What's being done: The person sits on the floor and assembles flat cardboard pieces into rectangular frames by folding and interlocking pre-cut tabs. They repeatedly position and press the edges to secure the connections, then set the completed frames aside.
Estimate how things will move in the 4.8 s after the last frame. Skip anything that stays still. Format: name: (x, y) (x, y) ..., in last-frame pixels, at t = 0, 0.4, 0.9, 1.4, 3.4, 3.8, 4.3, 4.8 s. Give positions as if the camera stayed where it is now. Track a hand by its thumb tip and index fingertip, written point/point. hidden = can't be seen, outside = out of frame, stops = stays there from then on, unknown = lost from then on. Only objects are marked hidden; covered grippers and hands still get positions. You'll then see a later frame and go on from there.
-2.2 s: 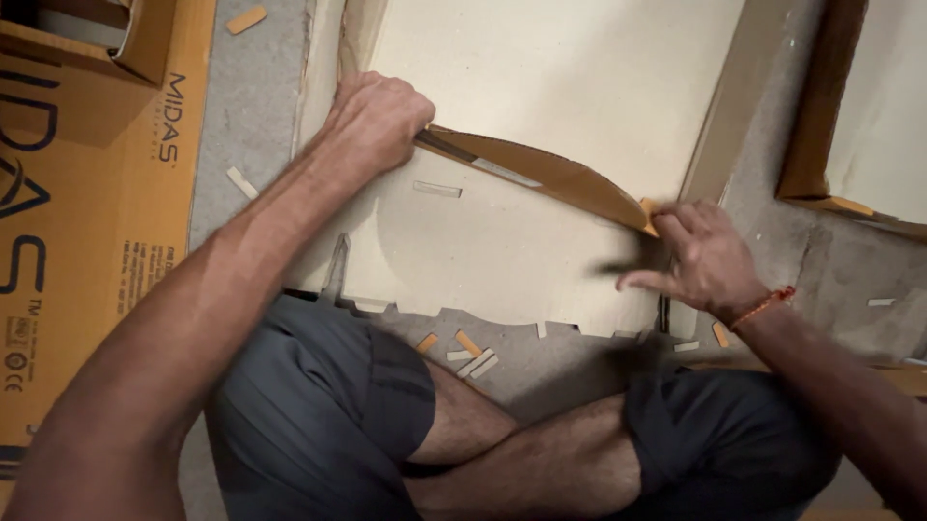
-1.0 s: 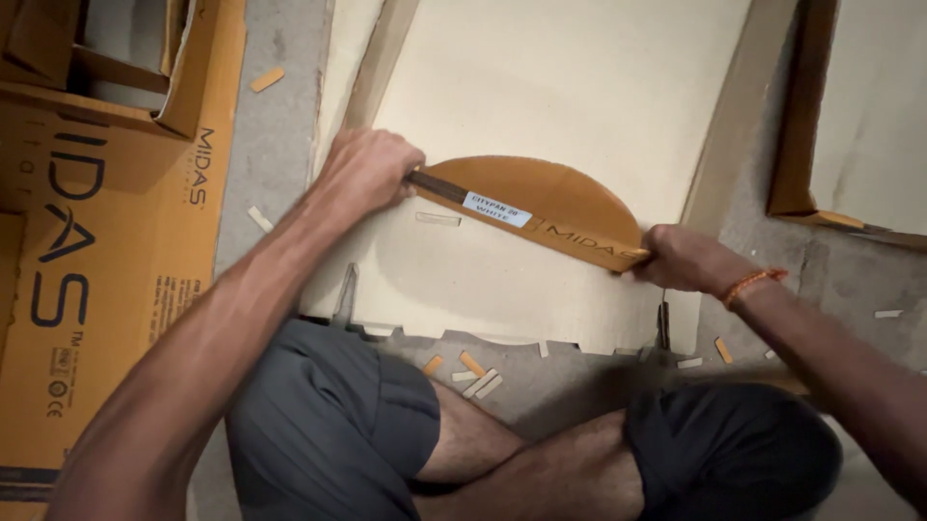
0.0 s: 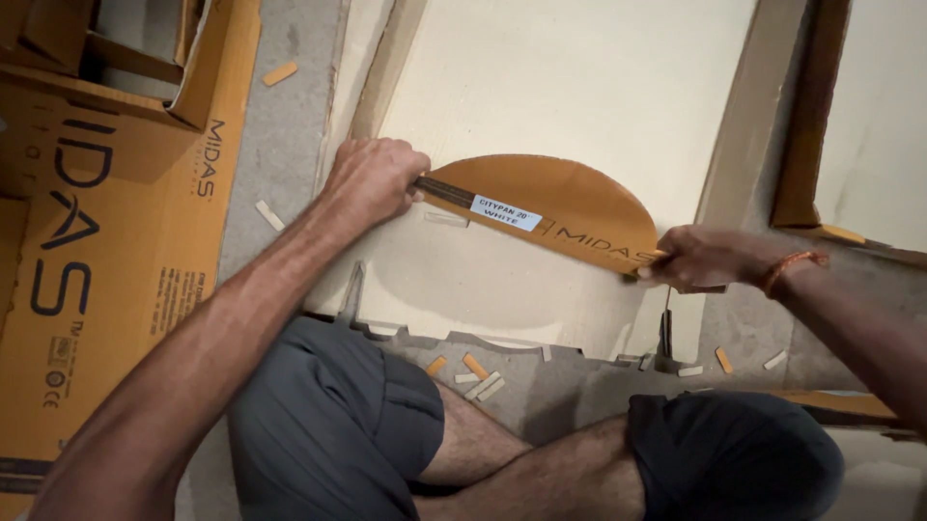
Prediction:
cardboard tray with rounded labelled flap: (558, 101) (555, 105) (520, 33) outside outside stops
white and orange die-cut cardboard sheet: (500, 292) (500, 292) (500, 292) (500, 292) (500, 292) (500, 292) outside outside
left hand: (416, 190)/(415, 180) (415, 192)/(416, 179) (403, 198)/(360, 138) (419, 169)/(316, 63) (749, 58)/(689, 68) (457, 18)/(431, 10) (422, 6)/outside (413, 6)/outside
right hand: (639, 278)/(646, 286) (643, 271)/(652, 278) (835, 135)/(782, 139) (783, 128)/(725, 138) outside outside (780, 116)/(810, 138) (818, 117)/(862, 120)

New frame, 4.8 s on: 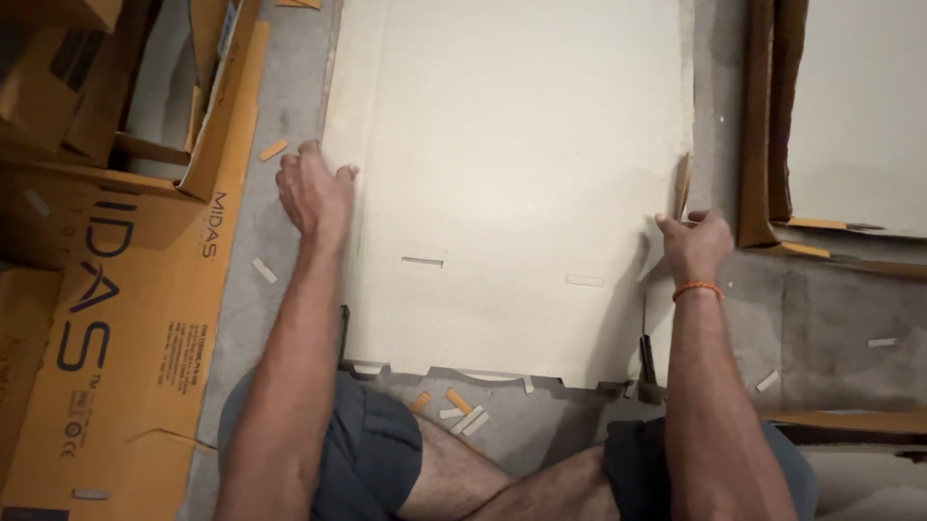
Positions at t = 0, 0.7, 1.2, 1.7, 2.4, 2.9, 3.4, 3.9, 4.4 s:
white and orange die-cut cardboard sheet: (514, 152) (508, 157) (467, 136) (455, 110) (446, 102) (487, 127) (465, 169) (437, 143) (440, 181)
left hand: (351, 169)/(312, 147) (359, 188)/(331, 176) (361, 174)/(362, 166) (380, 115)/(336, 72) (378, 89)/(334, 43) unknown
right hand: (661, 217)/(696, 217) (657, 215)/(683, 214) (552, 207)/(585, 212) (531, 117)/(573, 82) (525, 100)/(557, 69) (585, 48)/(615, 30) (557, 102)/(591, 81) (521, 260)/(574, 214) (590, 280)/(607, 299)

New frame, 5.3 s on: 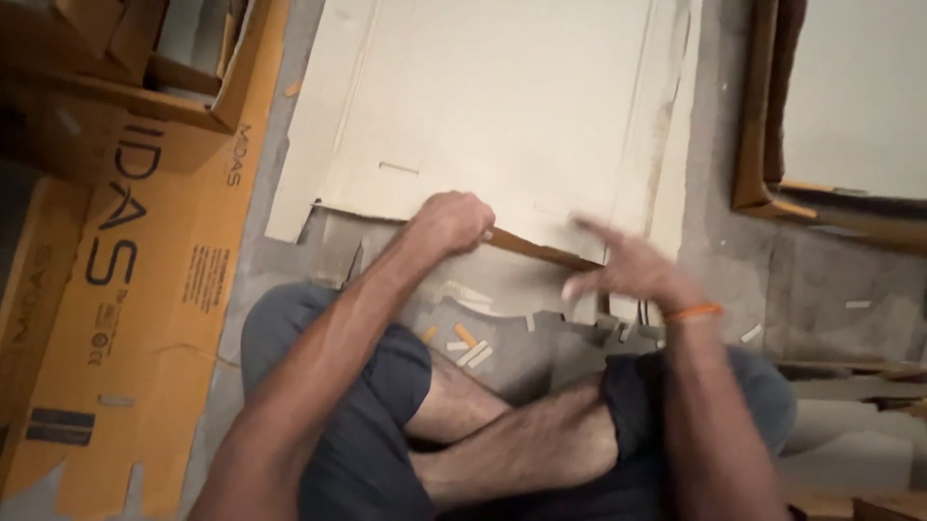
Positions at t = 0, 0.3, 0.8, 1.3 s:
white and orange die-cut cardboard sheet: (500, 94) (495, 106) (517, 96) (490, 33)
left hand: (481, 240)/(474, 234) (480, 226)/(471, 173) (484, 262)/(489, 189) (486, 165)/(511, 99)
right hand: (573, 276)/(589, 221) (567, 255)/(596, 256) (585, 252)/(609, 261) (609, 202)/(668, 142)

